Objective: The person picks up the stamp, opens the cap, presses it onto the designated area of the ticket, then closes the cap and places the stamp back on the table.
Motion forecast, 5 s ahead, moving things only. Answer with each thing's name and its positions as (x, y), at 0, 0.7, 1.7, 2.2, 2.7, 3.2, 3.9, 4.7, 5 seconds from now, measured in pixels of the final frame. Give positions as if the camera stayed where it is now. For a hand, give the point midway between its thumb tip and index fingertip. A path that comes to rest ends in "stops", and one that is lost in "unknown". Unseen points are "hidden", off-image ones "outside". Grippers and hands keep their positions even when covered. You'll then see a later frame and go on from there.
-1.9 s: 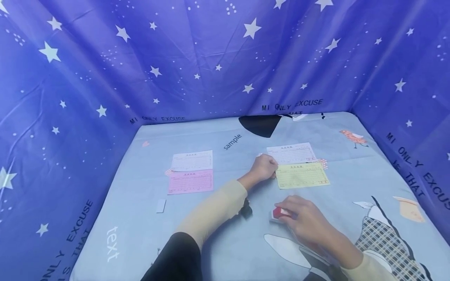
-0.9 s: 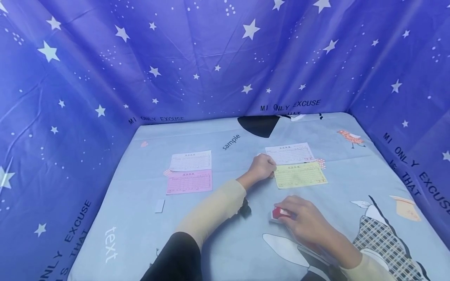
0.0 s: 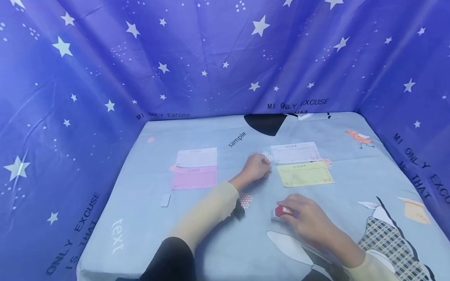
red stamp: (283, 211) (274, 207) (271, 207) stops
left hand: (273, 167) (254, 174) (252, 180) (245, 179) (235, 175) (222, 170) (209, 163) (201, 159) (199, 159)
right hand: (283, 211) (276, 208) (274, 207) stops

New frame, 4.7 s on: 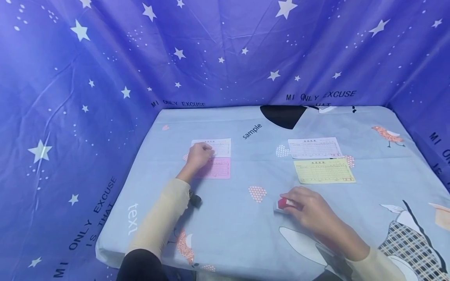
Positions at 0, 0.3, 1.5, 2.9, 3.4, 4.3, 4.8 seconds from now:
white paper ticket: (214, 148) (214, 148) (214, 148) (214, 147) (213, 148) (244, 165) (263, 185)
left hand: (215, 151) (213, 151) (204, 140) (197, 144) (197, 140) (226, 152) (245, 170)

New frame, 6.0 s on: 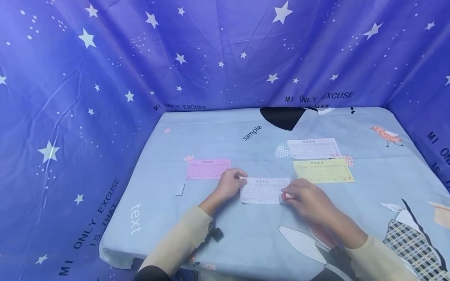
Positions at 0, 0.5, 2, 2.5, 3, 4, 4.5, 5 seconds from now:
red stamp: (286, 196) (285, 196) (284, 196) (286, 196) (293, 185) (330, 180) (333, 182) (334, 182)
white paper ticket: (265, 190) (265, 191) (265, 190) (265, 190) (265, 183) (268, 150) stops
left hand: (250, 180) (250, 181) (250, 180) (251, 180) (248, 171) (250, 142) stops
right hand: (288, 198) (287, 198) (289, 201) (289, 200) (295, 186) (334, 182) (335, 184) (336, 185)

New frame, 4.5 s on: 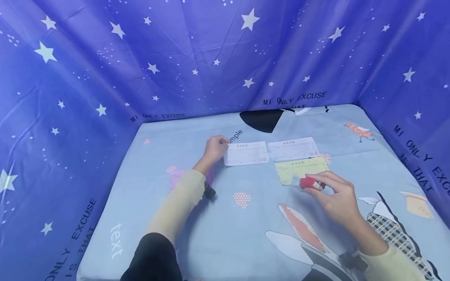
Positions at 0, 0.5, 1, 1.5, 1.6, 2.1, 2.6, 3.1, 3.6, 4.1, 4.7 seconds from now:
red stamp: (309, 183) (310, 184) (295, 184) (283, 185) stops
pink paper ticket: (179, 177) (179, 177) (179, 177) (179, 177) (179, 177) (179, 182) (179, 182) (177, 183) (181, 184) (218, 187) (239, 195)
left hand: (231, 144) (231, 145) (209, 150) (174, 165) (173, 167) (173, 173) (173, 172) (174, 170) (182, 170) (214, 173) (229, 182)
right hand: (311, 185) (311, 186) (298, 185) (284, 186) (283, 186) (281, 187) (282, 187) (281, 187) (278, 186) (280, 186) (282, 188)

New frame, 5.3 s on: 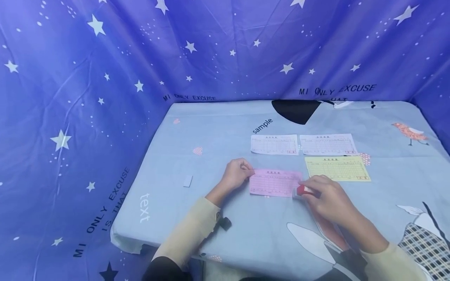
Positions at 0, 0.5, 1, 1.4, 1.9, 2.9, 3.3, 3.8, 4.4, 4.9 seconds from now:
red stamp: (304, 190) (297, 191) (295, 191) (295, 190) (295, 189) (295, 189) (307, 181) (337, 180) (333, 180) (331, 179)
pink paper ticket: (276, 183) (275, 183) (274, 184) (274, 183) (275, 182) (274, 184) (275, 181) (278, 173) (281, 165) (280, 165)
left hand: (256, 173) (257, 173) (257, 173) (257, 173) (257, 173) (256, 172) (255, 171) (257, 163) (259, 157) (259, 156)
right hand: (305, 191) (299, 191) (297, 192) (297, 192) (299, 191) (298, 191) (309, 182) (339, 181) (335, 182) (333, 181)

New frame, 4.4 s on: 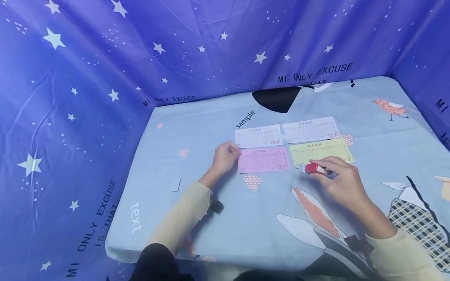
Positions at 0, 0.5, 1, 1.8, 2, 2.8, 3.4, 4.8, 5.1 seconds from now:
red stamp: (314, 169) (312, 168) (311, 169) (301, 172) (297, 173) (292, 171) (292, 172) (290, 171) (284, 170)
small white stamp cap: (176, 185) (176, 185) (176, 185) (176, 185) hidden hidden (181, 179) (223, 175) (233, 172)
left hand: (243, 153) (242, 152) (241, 152) (214, 163) (199, 168) (178, 179) (181, 178) (231, 174) (243, 173)
right hand: (316, 170) (314, 170) (313, 170) (302, 172) (299, 173) (293, 173) (293, 173) (290, 173) (284, 171)

